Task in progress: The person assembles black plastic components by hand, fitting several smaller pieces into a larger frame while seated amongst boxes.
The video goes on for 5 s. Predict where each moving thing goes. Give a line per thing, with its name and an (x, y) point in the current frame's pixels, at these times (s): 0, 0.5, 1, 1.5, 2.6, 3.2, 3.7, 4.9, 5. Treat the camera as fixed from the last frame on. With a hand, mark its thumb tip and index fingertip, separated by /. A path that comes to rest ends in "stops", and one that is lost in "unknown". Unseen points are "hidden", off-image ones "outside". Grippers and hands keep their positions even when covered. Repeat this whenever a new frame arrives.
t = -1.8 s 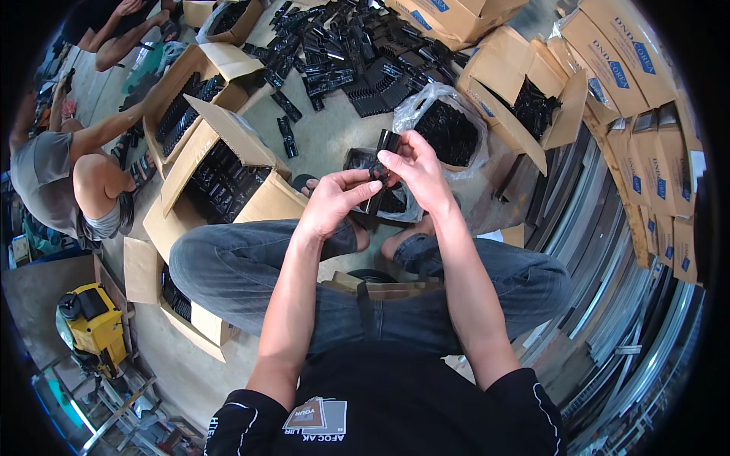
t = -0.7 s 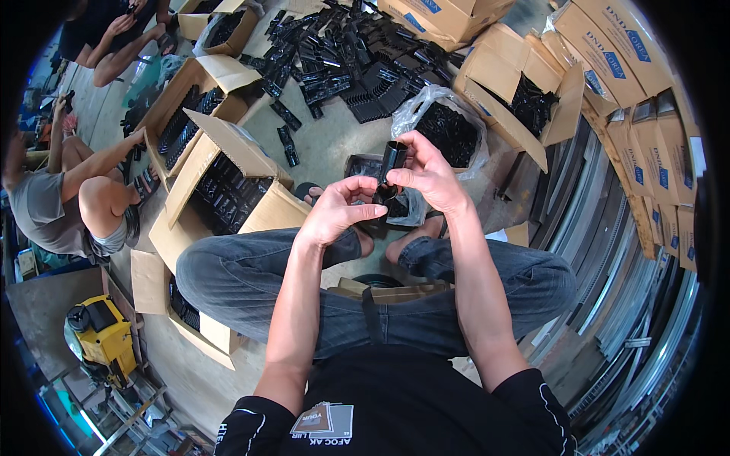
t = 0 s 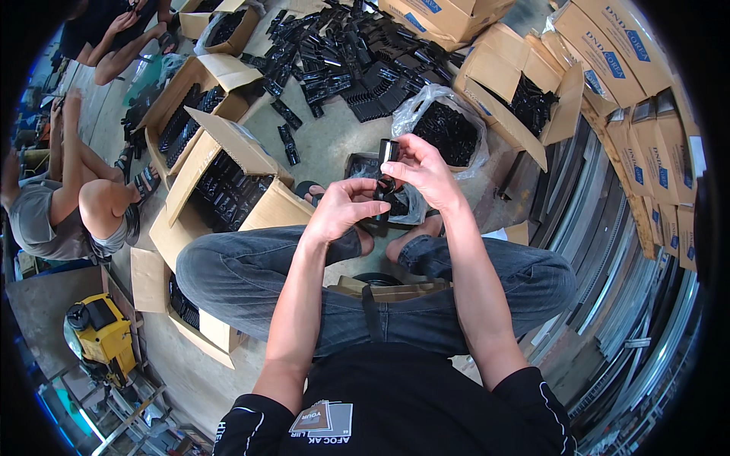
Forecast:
black tubular clamp assembly: (386, 177) (386, 179) (387, 179) (389, 179) (311, 179) (217, 229) (254, 214) hidden hidden
left hand: (386, 208)/(386, 189) (385, 212)/(386, 196) (386, 213)/(385, 194) (389, 213)/(386, 195) (325, 222)/(327, 190) (218, 237)/(211, 221) (249, 232)/(246, 214) (215, 139)/(216, 124) (228, 128)/(227, 113)
right hand: (386, 165)/(387, 149) (385, 162)/(385, 151) (390, 157)/(387, 148) (391, 157)/(388, 148) (440, 131)/(405, 134) (435, 164)/(414, 173) (426, 170)/(413, 181) (391, 215)/(397, 204) (389, 216)/(395, 206)

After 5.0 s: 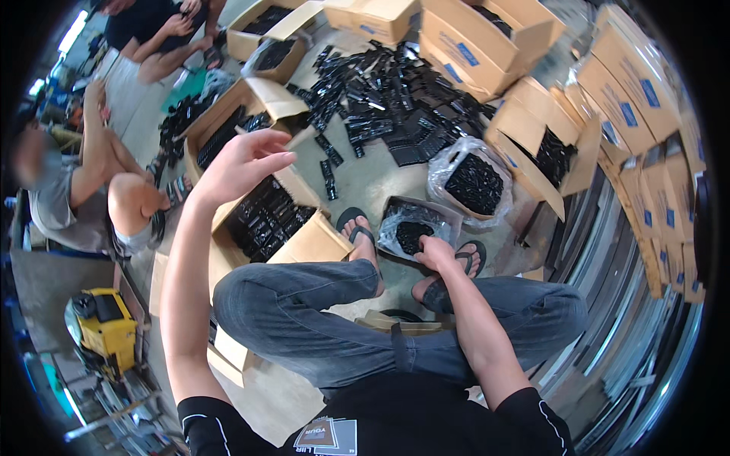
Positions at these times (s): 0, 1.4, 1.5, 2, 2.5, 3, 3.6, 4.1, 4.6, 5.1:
stack of black clamp plates: hidden hidden hidden hidden (455, 129) (448, 129) (434, 128) (424, 165) (430, 162) (438, 164)
left hand: (292, 159)/(288, 143) (449, 127)/(452, 123) (449, 126)/(451, 123) (438, 134)/(443, 121) (438, 135)/(441, 121) (435, 139)/(438, 120) (427, 146)/(417, 132) (428, 182)/(410, 167) (432, 181)/(427, 171) (435, 180)/(428, 167)
right hand: (417, 257)/(422, 248) (411, 235)/(413, 245) stops

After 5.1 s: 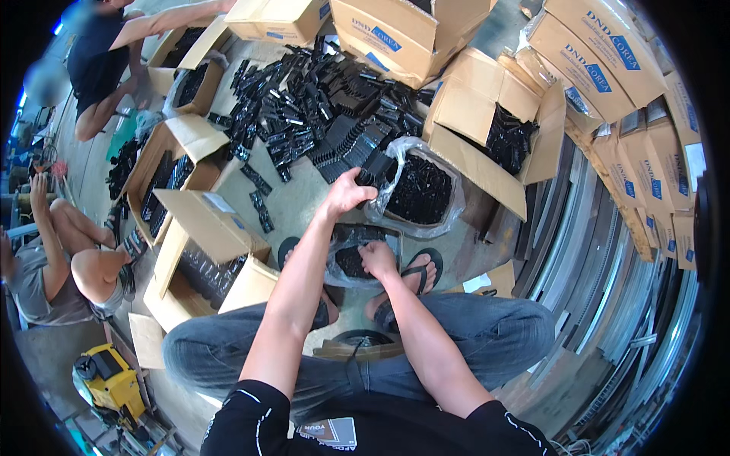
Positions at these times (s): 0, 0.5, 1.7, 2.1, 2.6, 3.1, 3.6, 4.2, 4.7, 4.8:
stack of black clamp plates: (373, 172) (341, 237) (339, 271) (337, 270) (332, 284) (329, 292) (327, 298) (324, 306) (317, 349) (317, 349)
left hand: (371, 193)/(363, 177) (338, 244)/(335, 226) (347, 260)/(326, 246) (342, 257)/(332, 245) (330, 260)/(318, 248) (330, 263)/(318, 254) (326, 258)/(315, 253) (334, 264)/(320, 256) (324, 253)/(318, 254) (327, 252)/(324, 252)
right hand: (359, 247)/(362, 259) (360, 235)/(363, 245) (364, 239)/(369, 246) (356, 247)/(363, 252) (359, 241)/(365, 248) (359, 243)/(366, 248) (359, 244)/(367, 250) (359, 243)/(367, 250) (352, 223)/(353, 233) (347, 217)/(342, 233)

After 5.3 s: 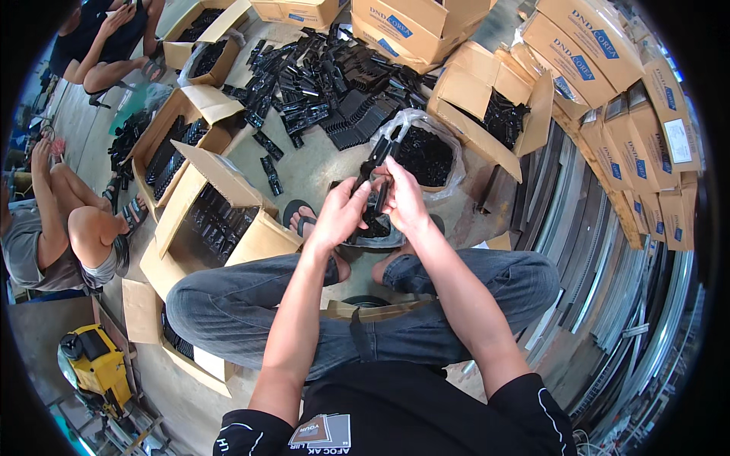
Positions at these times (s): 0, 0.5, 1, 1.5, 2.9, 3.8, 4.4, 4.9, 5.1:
black tubular clamp assembly: (372, 166) (378, 172) (380, 170) (377, 180) (381, 191) (367, 180) (362, 176) (341, 171) (337, 170)
left hand: (367, 183)/(370, 193) (371, 185)/(366, 189) (372, 185)/(376, 190) (378, 201)/(375, 195) (385, 208)/(383, 205) (371, 202)/(366, 195) (371, 193)/(370, 186) (339, 173)/(345, 167) (334, 172)/(340, 171)
right hand: (391, 162)/(378, 172) (381, 172)/(377, 179) (385, 166)/(375, 169) (375, 170)/(369, 179) (374, 171)/(368, 182) (414, 177)/(420, 171) (422, 170)/(423, 169) (352, 158)/(353, 152) (348, 163)/(349, 159)

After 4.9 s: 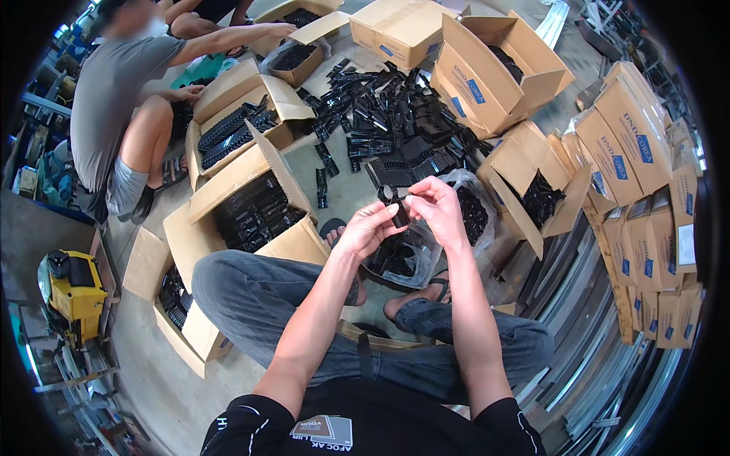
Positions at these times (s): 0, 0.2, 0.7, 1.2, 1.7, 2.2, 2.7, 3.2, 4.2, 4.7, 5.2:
black tubular clamp assembly: (396, 206) (393, 205) (408, 196) (417, 204) (425, 224) (421, 227) (409, 219) (402, 210) (397, 204) (395, 199) (392, 196)
left hand: (393, 208)/(398, 204) (390, 205)/(394, 206) (413, 222)/(412, 206) (418, 229)/(416, 211) (413, 240)/(411, 222) (410, 242)/(410, 230) (409, 230)/(407, 232) (410, 226)/(403, 218) (404, 220)/(389, 209) (395, 217)/(380, 205) (393, 215)/(379, 203)
right hand: (409, 198)/(411, 193) (404, 202)/(406, 198) (419, 212)/(417, 211) (428, 216)/(424, 220) (420, 219)/(423, 226) (419, 221)/(424, 233) (418, 234)/(412, 243) (402, 277)/(402, 271) (403, 249)/(404, 249) (405, 213)/(404, 205) (399, 215)/(403, 210)

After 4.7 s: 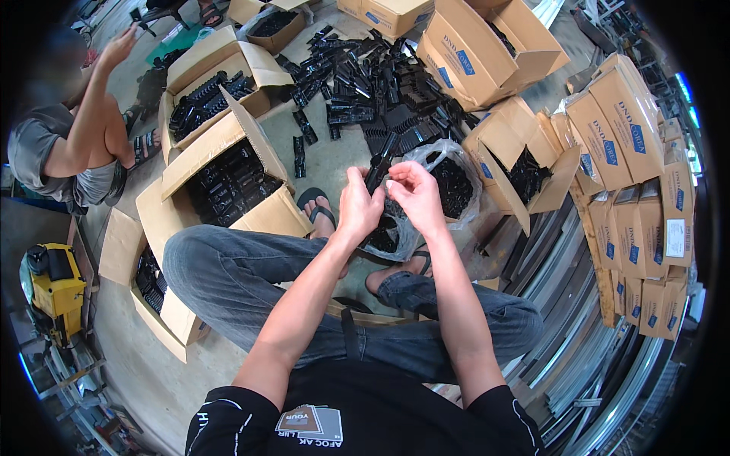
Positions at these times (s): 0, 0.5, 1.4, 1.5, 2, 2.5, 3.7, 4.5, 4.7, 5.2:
black tubular clamp assembly: (379, 168) (377, 164) (378, 175) (379, 175) (381, 175) (379, 175) (386, 158) (388, 160) (388, 160) (401, 178)
left hand: (379, 186)/(363, 173) (377, 184)/(362, 171) (381, 184)/(365, 172) (384, 184)/(367, 171) (388, 184)/(370, 172) (388, 184)/(368, 172) (387, 181)/(378, 168) (389, 182)/(387, 174) (388, 183)/(386, 175) (396, 197)/(385, 179)
right hand: (390, 182)/(389, 173) (384, 184)/(388, 179) (388, 181)/(390, 176) (389, 180)/(393, 178) (390, 181)/(397, 179) (383, 181)/(393, 178) (383, 178)/(395, 175) (398, 169)/(401, 170) (386, 179)/(392, 172) (416, 159)/(421, 159)

